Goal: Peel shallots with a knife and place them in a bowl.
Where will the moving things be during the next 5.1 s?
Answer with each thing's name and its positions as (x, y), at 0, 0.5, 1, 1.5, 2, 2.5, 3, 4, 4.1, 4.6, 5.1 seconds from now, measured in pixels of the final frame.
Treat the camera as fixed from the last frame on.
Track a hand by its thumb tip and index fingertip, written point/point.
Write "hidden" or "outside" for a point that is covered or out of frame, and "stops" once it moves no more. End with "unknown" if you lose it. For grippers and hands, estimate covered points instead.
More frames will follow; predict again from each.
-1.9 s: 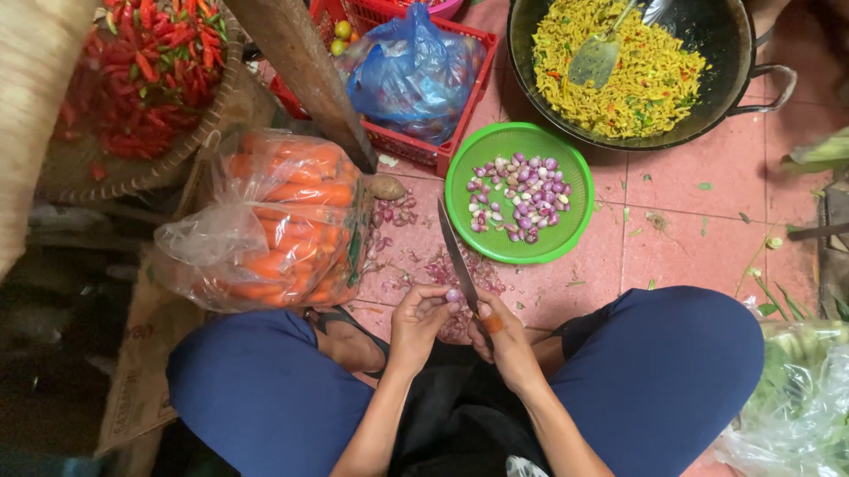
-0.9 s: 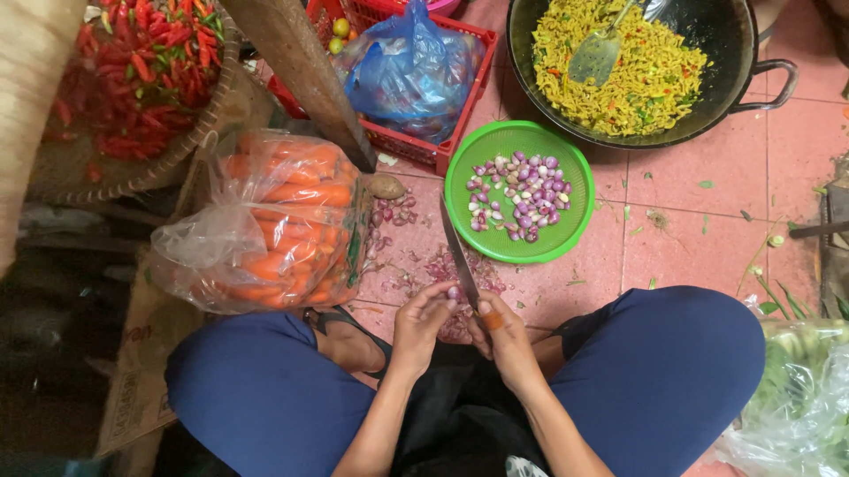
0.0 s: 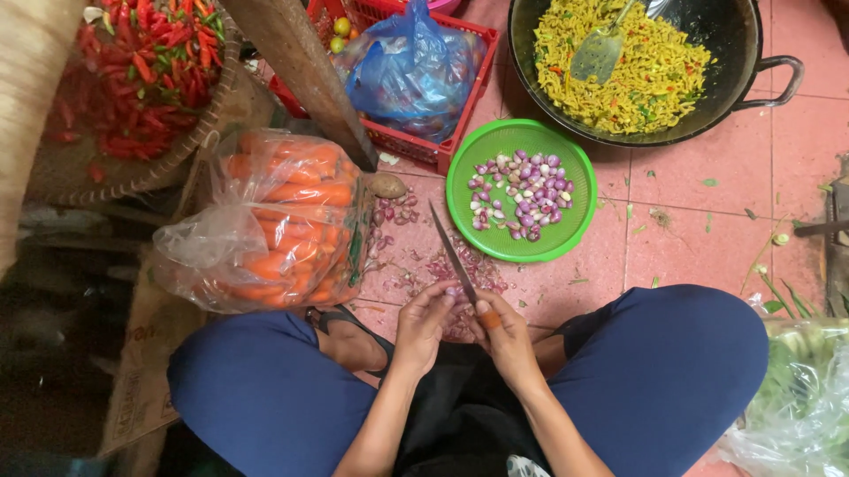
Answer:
kitchen knife with black handle: (463, 277) (541, 264) (540, 287) (524, 287) (521, 283) (508, 273) (454, 299) (467, 303) (468, 298) (488, 282) (498, 276)
small purple shallot: (452, 291) (495, 261) hidden hidden hidden hidden hidden hidden hidden hidden hidden
elongated purple shallot: hidden hidden hidden hidden hidden (453, 280) (450, 312) (464, 308) stops
left hand: (448, 298)/(453, 285) (494, 262)/(495, 251) (436, 241)/(423, 230) (390, 282)/(373, 274) (410, 281)/(409, 280) (455, 282)/(461, 278) (449, 312)/(452, 298) (464, 312)/(460, 302) (464, 312)/(461, 301) (458, 306)/(466, 291) (452, 307)/(461, 296)
right hand: (482, 304)/(465, 296) (552, 289)/(534, 307) (512, 310)/(512, 327) (505, 315)/(498, 308) (505, 309)/(496, 304) (518, 290)/(501, 296) (475, 327)/(475, 294) (478, 319)/(473, 305) (479, 316)/(474, 308) (505, 306)/(486, 303) (515, 299)/(502, 302)

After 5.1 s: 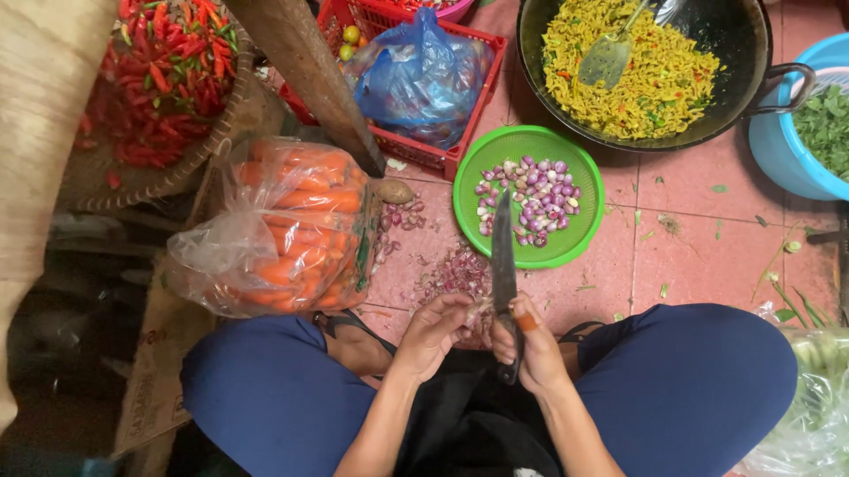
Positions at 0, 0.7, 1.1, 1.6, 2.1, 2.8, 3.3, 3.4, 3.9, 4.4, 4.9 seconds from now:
kitchen knife with black handle: (504, 281) (455, 293) (462, 295) (466, 288) (473, 286) (487, 294) (458, 299) (456, 298) (500, 286) (460, 290) (457, 290)
elongated purple shallot: (471, 313) (462, 302) (460, 305) (465, 304) (459, 299) (455, 299) (450, 309) (449, 310) (469, 324) (448, 292) (450, 301)
left hand: (458, 312)/(467, 301) (459, 308)/(460, 288) (459, 308)/(459, 292) (459, 307)/(460, 291) (458, 306)/(450, 291) (455, 307)/(455, 294) (456, 312)/(456, 301) (456, 313)/(455, 301) (471, 324)/(466, 314) (443, 297)/(450, 290) (447, 301)/(454, 293)
right hand: (521, 305)/(508, 307) (474, 326)/(472, 296) (477, 320)/(472, 303) (483, 315)/(471, 300) (491, 311)/(480, 322) (494, 311)/(498, 294) (471, 322)/(471, 298) (470, 322)/(473, 298) (500, 295)/(498, 294) (474, 318)/(469, 287) (472, 317)/(468, 293)

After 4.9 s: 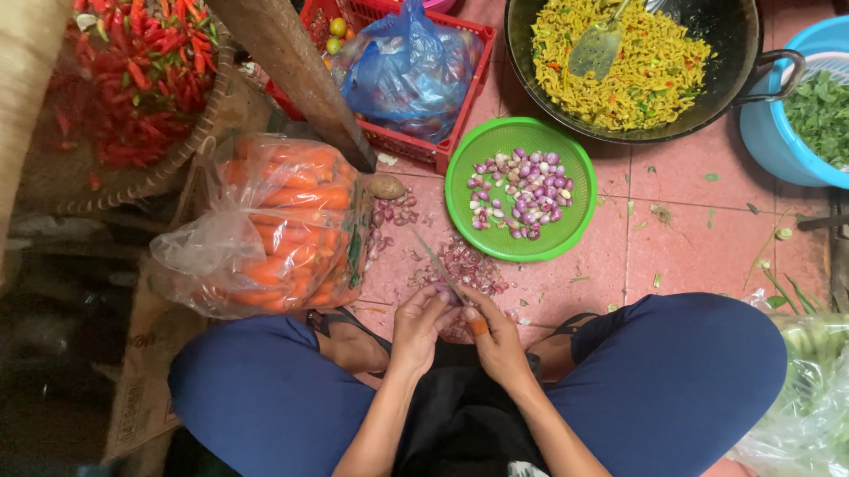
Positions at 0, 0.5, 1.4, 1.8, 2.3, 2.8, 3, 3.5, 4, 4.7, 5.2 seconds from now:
kitchen knife with black handle: (452, 285) (459, 282) (451, 287) (457, 289) (451, 285) (455, 281) (459, 286) (553, 272) (558, 293) (516, 285) (514, 286)
elongated purple shallot: (446, 295) (448, 290) (446, 295) (453, 296) (444, 294) (447, 294) (446, 293) (474, 272) hidden hidden hidden
left hand: (442, 296)/(449, 288) (440, 293)/(448, 279) (449, 299)/(451, 286) (456, 303)/(455, 284) (453, 302)/(446, 289) (453, 303)/(445, 292) (452, 303)/(445, 291) (479, 276)/(478, 265) (432, 254)/(420, 247) (401, 273)/(392, 258) (389, 285)/(380, 271)
right hand: (468, 311)/(464, 288) (479, 309)/(462, 291) (469, 312)/(463, 290) (473, 312)/(463, 290) (467, 314)/(471, 285) (471, 311)/(465, 287) (473, 311)/(465, 289) (564, 289)/(541, 328) (529, 308)/(526, 327) (499, 309)/(496, 307) (497, 310)/(490, 306)

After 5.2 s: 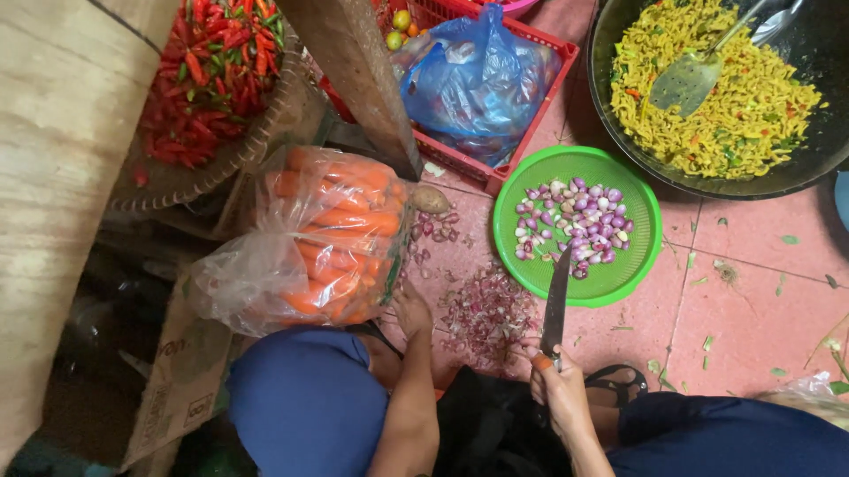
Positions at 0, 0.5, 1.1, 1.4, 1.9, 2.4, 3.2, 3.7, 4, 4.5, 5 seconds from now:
kitchen knife with black handle: (553, 329) (550, 329) (537, 312) (533, 322) (530, 335) (499, 339) (498, 330) (493, 345) (488, 342) stops
white garlic clove: hidden hidden (486, 279) (502, 333) (503, 343) (494, 355) stops
left hand: (411, 294)/(403, 278) (426, 297)/(418, 284) (478, 277)/(486, 270) (494, 338)/(505, 320) (496, 355)/(500, 335) (500, 361)/(503, 342) (495, 359)/(498, 348) (492, 356)/(490, 345) (488, 356)/(484, 352) (486, 360)/(491, 359) (490, 356)/(494, 350)
right hand: (533, 352)/(524, 345) (530, 349)/(523, 349) (537, 342)/(527, 341) (548, 351)/(531, 330) (544, 363)/(517, 341) (512, 376)/(513, 343) (510, 360)/(505, 349) (508, 380)/(510, 337) (502, 380)/(502, 338) (500, 373)/(500, 344) (505, 372)/(500, 345)

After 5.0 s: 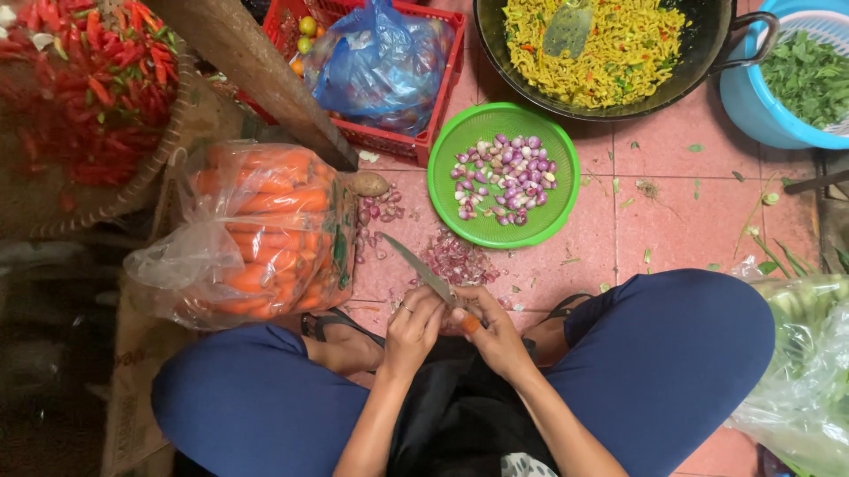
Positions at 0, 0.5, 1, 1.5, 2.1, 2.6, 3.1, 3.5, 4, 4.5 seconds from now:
kitchen knife with black handle: (440, 288) (455, 280) (469, 277) (452, 283) (444, 284) (437, 295) (448, 283) (476, 270) (441, 290) (441, 291)
white garlic clove: (444, 302) (448, 291) (414, 284) (408, 282) (436, 294) (429, 303) (445, 299) (413, 278) (430, 289) (430, 296)
left hand: (441, 303)/(442, 295) (442, 300)/(438, 285) (403, 286)/(409, 270) (405, 284)/(406, 269) (441, 302)/(439, 286) (440, 305)/(439, 292) (444, 301)/(442, 288) (412, 287)/(405, 272) (434, 294)/(433, 276) (440, 303)/(441, 283)
right hand: (456, 314)/(450, 294) (466, 290)/(457, 282) (464, 293)/(462, 307) (455, 310)/(476, 269) (459, 309)/(463, 277) (449, 319)/(453, 289) (460, 305)/(452, 292) (486, 285)/(477, 292) (451, 313)/(459, 289) (450, 313)/(451, 283)

